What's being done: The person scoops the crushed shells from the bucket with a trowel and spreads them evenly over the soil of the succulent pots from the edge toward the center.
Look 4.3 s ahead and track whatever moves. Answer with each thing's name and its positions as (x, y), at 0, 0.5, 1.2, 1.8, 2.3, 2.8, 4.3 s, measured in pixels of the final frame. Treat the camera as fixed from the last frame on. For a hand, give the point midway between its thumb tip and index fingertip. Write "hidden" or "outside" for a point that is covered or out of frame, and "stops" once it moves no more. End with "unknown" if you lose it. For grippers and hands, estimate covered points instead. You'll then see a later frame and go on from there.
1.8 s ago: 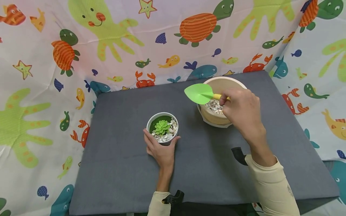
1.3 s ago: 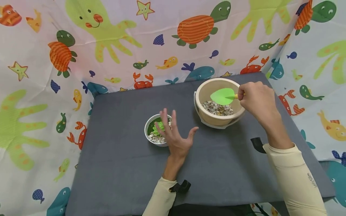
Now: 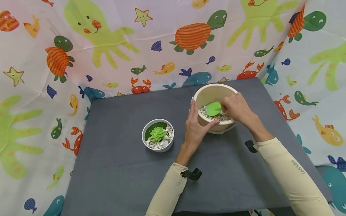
green trowel with yellow handle: (218, 109) (217, 110) (223, 107) (229, 105) (221, 110) (209, 113) (174, 123)
right hand: (228, 109) (230, 109) (240, 109) (250, 108) (243, 113) (228, 116) (192, 120)

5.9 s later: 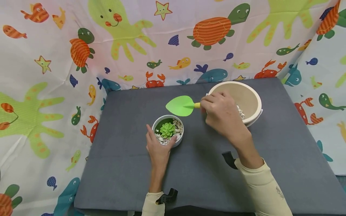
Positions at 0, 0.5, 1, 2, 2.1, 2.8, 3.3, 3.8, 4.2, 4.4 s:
green trowel with yellow handle: (190, 106) (234, 92) (244, 99) (234, 105) (235, 106) (232, 108) (238, 104) (243, 102) (244, 102) (241, 104)
left hand: (163, 130) (167, 129) (214, 109) (221, 109) stops
right hand: (205, 108) (252, 98) (251, 103) (239, 105) (239, 104) (242, 106) (250, 104) (258, 103) (260, 104) (257, 105)

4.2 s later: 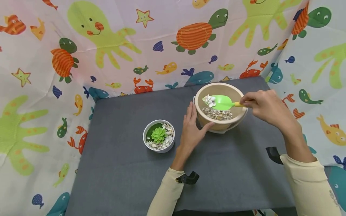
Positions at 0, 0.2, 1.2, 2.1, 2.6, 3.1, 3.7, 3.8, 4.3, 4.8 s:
green trowel with yellow handle: (228, 103) (225, 105) (203, 112) (182, 118) (169, 126) (158, 127) (163, 119) (169, 114) (219, 97) (227, 106)
left hand: (204, 113) (199, 114) (180, 116) (160, 125) (153, 133) (153, 134) (149, 136) (150, 136) (155, 134) (200, 113)
right hand: (243, 104) (239, 106) (216, 112) (193, 117) (179, 123) (166, 125) (174, 119) (181, 114) (230, 97) (233, 105)

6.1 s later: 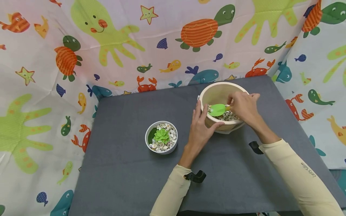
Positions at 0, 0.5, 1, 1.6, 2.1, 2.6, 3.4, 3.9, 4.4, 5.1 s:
green trowel with yellow handle: (222, 109) (229, 106) (236, 104) (235, 108) (222, 113) (213, 117) (190, 124) (169, 130) (161, 132) (184, 110)
left hand: (216, 113) (213, 113) (213, 113) (204, 112) (192, 116) (182, 121) (163, 131) (157, 138) (156, 139) (159, 140)
right hand: (231, 104) (242, 103) (250, 101) (252, 105) (238, 110) (228, 113) (203, 119) (177, 126) (167, 129) (197, 110)

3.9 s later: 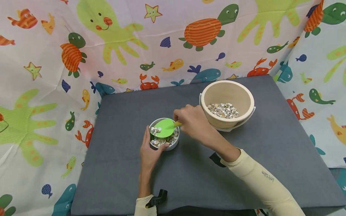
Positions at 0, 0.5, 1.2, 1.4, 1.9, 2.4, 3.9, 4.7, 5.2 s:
green trowel with yellow handle: (171, 126) (163, 128) (187, 107) (211, 99) (239, 99) (234, 103) hidden (233, 100) (237, 98)
left hand: (159, 135) (158, 135) (161, 137) (161, 136) (193, 114) (214, 107) stops
right hand: (180, 122) (170, 125) (199, 107) (224, 98) (244, 97) (239, 101) unknown

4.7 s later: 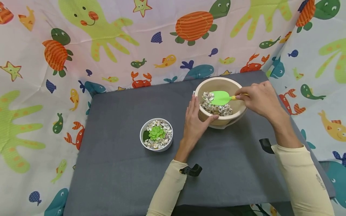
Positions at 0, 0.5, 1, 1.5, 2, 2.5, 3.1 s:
green trowel with yellow handle: (227, 98) (231, 96) (225, 97) (215, 103) (200, 108) (185, 113) (168, 121)
left hand: (207, 107) (207, 107) (197, 109) (182, 114) (170, 118) (159, 123) (149, 131)
right hand: (236, 98) (242, 96) (237, 97) (226, 102) (210, 107) (194, 111) (176, 117)

